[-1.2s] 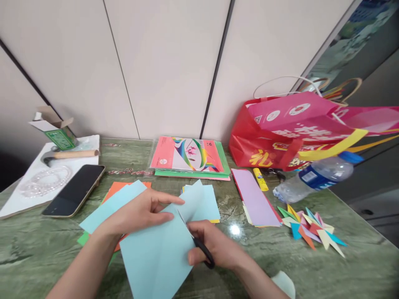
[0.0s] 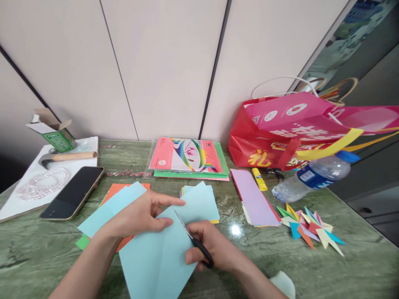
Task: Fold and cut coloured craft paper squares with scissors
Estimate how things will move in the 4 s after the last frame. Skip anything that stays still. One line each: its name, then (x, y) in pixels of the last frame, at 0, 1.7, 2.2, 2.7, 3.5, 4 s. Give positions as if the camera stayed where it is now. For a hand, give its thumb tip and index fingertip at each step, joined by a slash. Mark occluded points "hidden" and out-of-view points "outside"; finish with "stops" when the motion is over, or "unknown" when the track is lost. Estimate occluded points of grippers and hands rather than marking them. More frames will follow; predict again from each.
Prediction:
black-handled scissors: (194, 241) (197, 228) (204, 214) (197, 218) (199, 213) (203, 210)
light blue paper sheet: (158, 252) (92, 245) (62, 249) (105, 223) stops
left hand: (173, 222)/(184, 206) (115, 206)/(123, 199) (84, 195)/(87, 193) (125, 184)/(127, 176) (175, 203)/(177, 202) (183, 207)/(181, 205)
right hand: (185, 261)/(184, 251) (185, 242)/(188, 237) (190, 222)/(198, 212) (198, 225)/(193, 215) (196, 222)/(195, 214) (199, 215)/(200, 214)

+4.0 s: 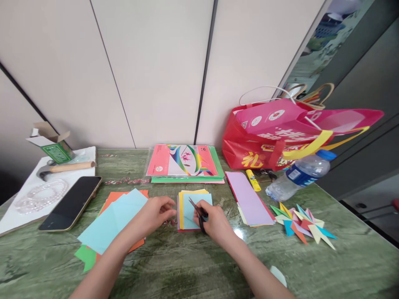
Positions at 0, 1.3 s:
black-handled scissors: (199, 213) (217, 207)
light blue paper sheet: (196, 207) (173, 222)
left hand: (179, 211)/(178, 209) (167, 194)/(162, 169)
right hand: (196, 218)/(196, 217) (204, 206)/(212, 201)

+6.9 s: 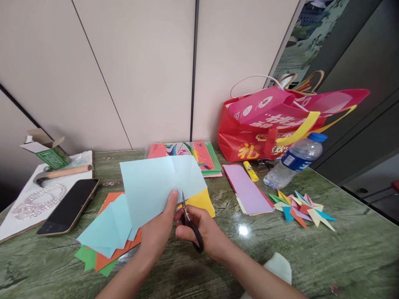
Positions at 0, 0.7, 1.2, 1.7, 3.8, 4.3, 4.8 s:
light blue paper sheet: (155, 186) (154, 186) (154, 186) (158, 189) hidden (164, 193) (163, 192)
right hand: (176, 233)/(177, 224) (176, 234)/(179, 225) (175, 232)/(180, 226) (178, 233)/(180, 219) (180, 225)/(183, 222) stops

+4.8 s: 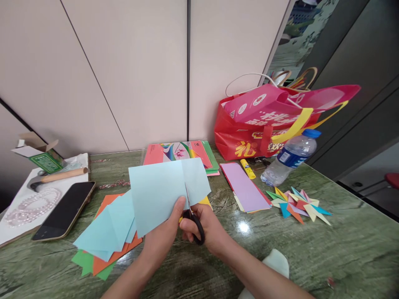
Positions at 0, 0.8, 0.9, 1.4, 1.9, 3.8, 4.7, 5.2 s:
black-handled scissors: (192, 218) (211, 195) (210, 197) (212, 201) (207, 200) (189, 221) (189, 219) (192, 217)
light blue paper sheet: (160, 194) (162, 201) (163, 207) (178, 204) (162, 177) (154, 183) (150, 184) (161, 186)
left hand: (179, 198)/(175, 199) (156, 187)/(157, 180) (161, 195)/(165, 186) (186, 225)/(188, 213) (169, 186)/(167, 183) (172, 195)/(176, 197) (172, 194)/(175, 197) (179, 196)/(173, 193)
right hand: (177, 224)/(181, 222) (196, 194)/(199, 188) (198, 191)/(197, 187) (197, 191)/(197, 190) (198, 191)/(195, 193) (174, 236)/(178, 223) (175, 232)/(181, 225) (179, 231)/(179, 215)

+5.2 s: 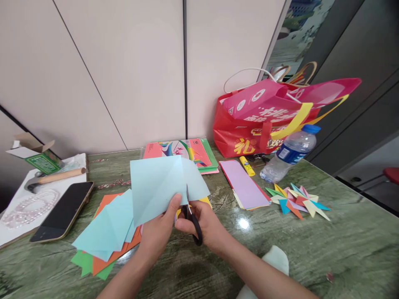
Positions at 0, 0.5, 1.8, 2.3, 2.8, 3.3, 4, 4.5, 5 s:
black-handled scissors: (191, 216) (191, 217) (192, 218) (192, 217) (201, 202) (208, 194) (200, 202) (193, 214) (191, 208)
light blue paper sheet: (159, 185) (158, 187) hidden (158, 186) (153, 179) (159, 183) (171, 189) (112, 202) (107, 214)
light blue paper piece: hidden hidden hidden hidden (217, 184) (215, 182) (178, 185) (119, 207) hidden
yellow paper sheet: (204, 201) (204, 201) (204, 201) (204, 201) (204, 201) (204, 201) (204, 201) (184, 196) (184, 199)
right hand: (177, 230)/(178, 214) (177, 224)/(178, 214) (177, 220)/(181, 221) (181, 215)/(181, 225) (189, 201)/(191, 198) (212, 197)/(209, 188) (197, 202)/(192, 200) (188, 229)/(184, 212) (191, 213)/(187, 208)

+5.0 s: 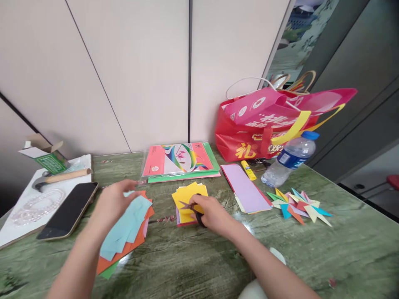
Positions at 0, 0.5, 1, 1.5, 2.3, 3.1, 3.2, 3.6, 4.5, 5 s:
black-handled scissors: (194, 209) (208, 201) (209, 207) (205, 227) (202, 205) (206, 207) (192, 223) (187, 230) stops
yellow paper sheet: (188, 200) (188, 197) (191, 196) (187, 204) (163, 178) (162, 180) (156, 179) (159, 181) (165, 187) (165, 187)
left hand: (145, 193)/(140, 190) (180, 193)/(187, 204) (162, 186)/(176, 194) (163, 183)/(187, 207) (162, 183)/(163, 175) (174, 188)/(160, 173) (169, 185)/(156, 171) (167, 186)/(154, 175) (174, 192)/(169, 194) (173, 192)/(169, 193)
right hand: (194, 215)/(189, 210) (193, 200)/(204, 195) (200, 202)/(202, 203) (193, 221)/(195, 229) (191, 208)/(196, 198) (191, 207)/(193, 203) (180, 238)/(179, 221) (175, 251)/(173, 232) (177, 261)/(175, 226) (176, 260)/(175, 225)

